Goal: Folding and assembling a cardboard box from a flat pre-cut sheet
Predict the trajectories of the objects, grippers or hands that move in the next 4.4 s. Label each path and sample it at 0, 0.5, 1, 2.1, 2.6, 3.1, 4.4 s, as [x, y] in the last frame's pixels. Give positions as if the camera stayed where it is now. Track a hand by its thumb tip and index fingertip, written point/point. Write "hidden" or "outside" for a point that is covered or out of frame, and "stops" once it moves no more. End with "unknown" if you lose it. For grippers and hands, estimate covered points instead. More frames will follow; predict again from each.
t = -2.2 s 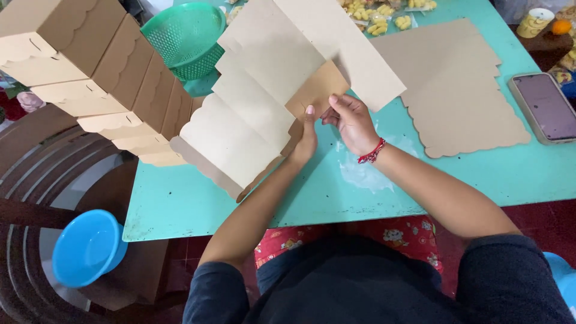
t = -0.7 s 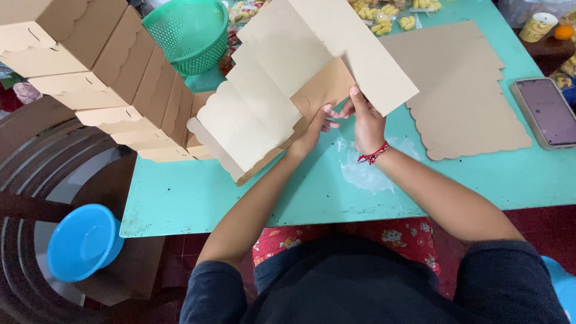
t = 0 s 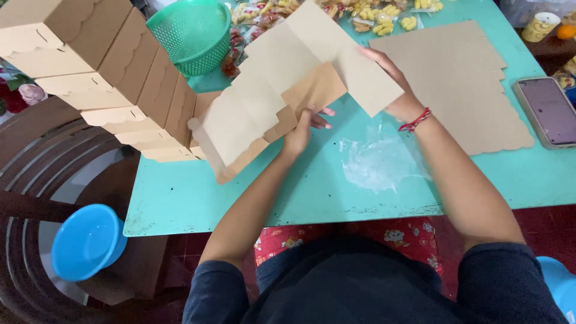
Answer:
pre-cut brown cardboard box sheet: [282, 87] [277, 89] [276, 93] [271, 97] [269, 97] [270, 94] [365, 73]
left hand: [308, 107]/[332, 116] [311, 110]/[333, 124] [309, 114]/[330, 117] [338, 115]/[339, 112] [338, 108]/[340, 111] [336, 110]/[337, 114] [289, 106]/[320, 113]
right hand: [358, 85]/[363, 51] [357, 85]/[368, 74] [353, 85]/[370, 75] [337, 108]/[342, 100] [340, 109]/[342, 109] [347, 105]/[349, 111] [405, 54]/[399, 45]

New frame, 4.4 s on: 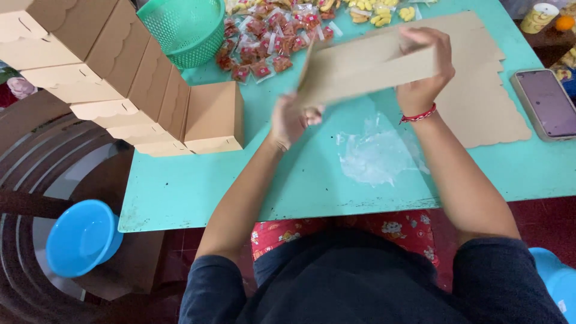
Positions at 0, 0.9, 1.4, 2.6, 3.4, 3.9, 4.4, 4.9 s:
pre-cut brown cardboard box sheet: [364, 65] [358, 78] [358, 78] [368, 94] [364, 94] [356, 81] stops
left hand: [286, 99]/[318, 106] [297, 95]/[309, 96] [326, 108]/[312, 84] [312, 100]/[298, 125] [297, 94]/[300, 122] [296, 90]/[293, 115] [279, 91]/[301, 109] [281, 92]/[301, 107]
right hand: [406, 46]/[400, 36] [321, 126]/[309, 111] [329, 103]/[324, 101] [315, 120]/[310, 94] [312, 145]/[305, 96] [331, 127]/[302, 103] stops

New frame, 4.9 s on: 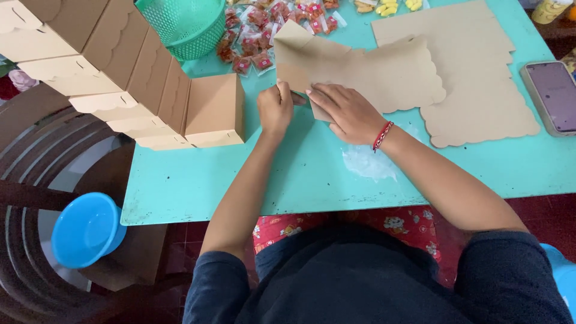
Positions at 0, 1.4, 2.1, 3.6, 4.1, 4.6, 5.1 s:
pre-cut brown cardboard box sheet: [358, 74] [349, 66] [267, 48] [335, 61] stops
left hand: [283, 84]/[303, 99] [329, 103]/[328, 96] [260, 85]/[275, 79] [310, 94]/[316, 90] [309, 93]/[306, 84] [337, 101]/[338, 103] [323, 91]/[326, 91]
right hand: [334, 117]/[304, 92] [330, 103]/[323, 101] [308, 139]/[301, 121] [335, 88]/[331, 119] [348, 83]/[332, 118] stops

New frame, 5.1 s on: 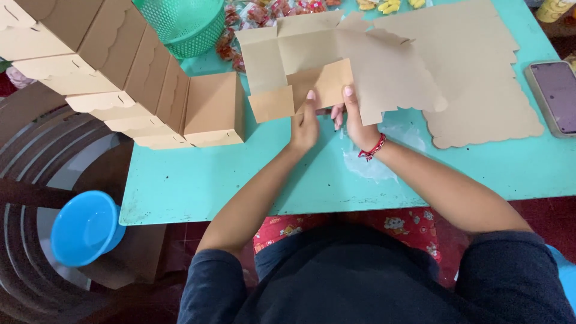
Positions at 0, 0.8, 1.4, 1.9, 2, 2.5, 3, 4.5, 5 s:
pre-cut brown cardboard box sheet: [338, 61] [336, 63] [334, 63] [338, 65] [337, 64] [307, 57] [313, 53] stops
left hand: [324, 90]/[327, 89] [318, 91]/[325, 84] [311, 88]/[318, 79] [310, 93]/[323, 90] [311, 95]/[323, 89] [307, 90]/[319, 88] [307, 90]/[318, 81] [311, 91]/[319, 98] [311, 91]/[317, 99]
right hand: [348, 86]/[332, 117] [340, 88]/[329, 115] [317, 116]/[335, 132] [317, 115]/[334, 131] [318, 115]/[328, 130] [354, 92]/[325, 97] [346, 84]/[329, 101] [316, 136]/[324, 137] [316, 138]/[324, 139]

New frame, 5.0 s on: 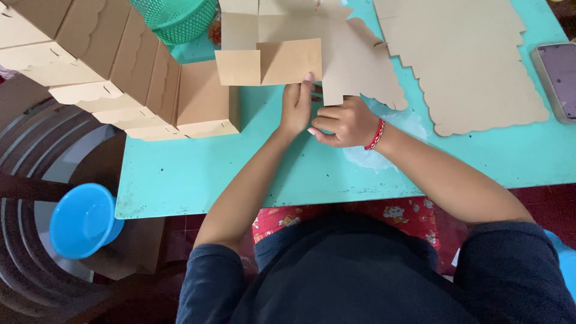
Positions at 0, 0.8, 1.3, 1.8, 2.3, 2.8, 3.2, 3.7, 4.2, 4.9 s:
pre-cut brown cardboard box sheet: [311, 38] [315, 43] [316, 42] [315, 46] [314, 49] [315, 50] [318, 53] [306, 60] [308, 55] [311, 58]
left hand: [308, 78]/[314, 86] [317, 81]/[319, 95] [317, 78]/[323, 95] [322, 79]/[320, 100] [324, 80]/[323, 105] [324, 81]/[317, 104] [326, 82]/[313, 106] [310, 73]/[303, 93] [310, 75]/[308, 93] [324, 88]/[335, 83]
right hand: [314, 128]/[322, 128] [312, 127]/[322, 129] [314, 129]/[321, 129] [313, 130]/[321, 130] [310, 127]/[325, 130] [311, 125]/[325, 131] [308, 126]/[321, 129] [312, 117]/[325, 121] [322, 92]/[319, 88] [336, 79]/[324, 81]

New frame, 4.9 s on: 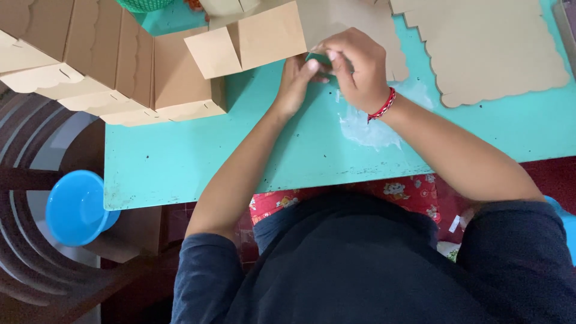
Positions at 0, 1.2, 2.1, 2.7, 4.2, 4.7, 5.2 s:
pre-cut brown cardboard box sheet: [301, 22] [250, 26] [287, 31] [300, 29] [299, 36] [298, 40] [297, 42]
left hand: [318, 59]/[330, 51] [269, 37]/[306, 43] [301, 51]/[313, 86] [310, 50]/[316, 93] [316, 51]/[320, 97] stops
right hand: [332, 48]/[318, 52] [301, 99]/[313, 101] [315, 74]/[321, 97] [317, 68]/[319, 95] [323, 61]/[321, 93] stops

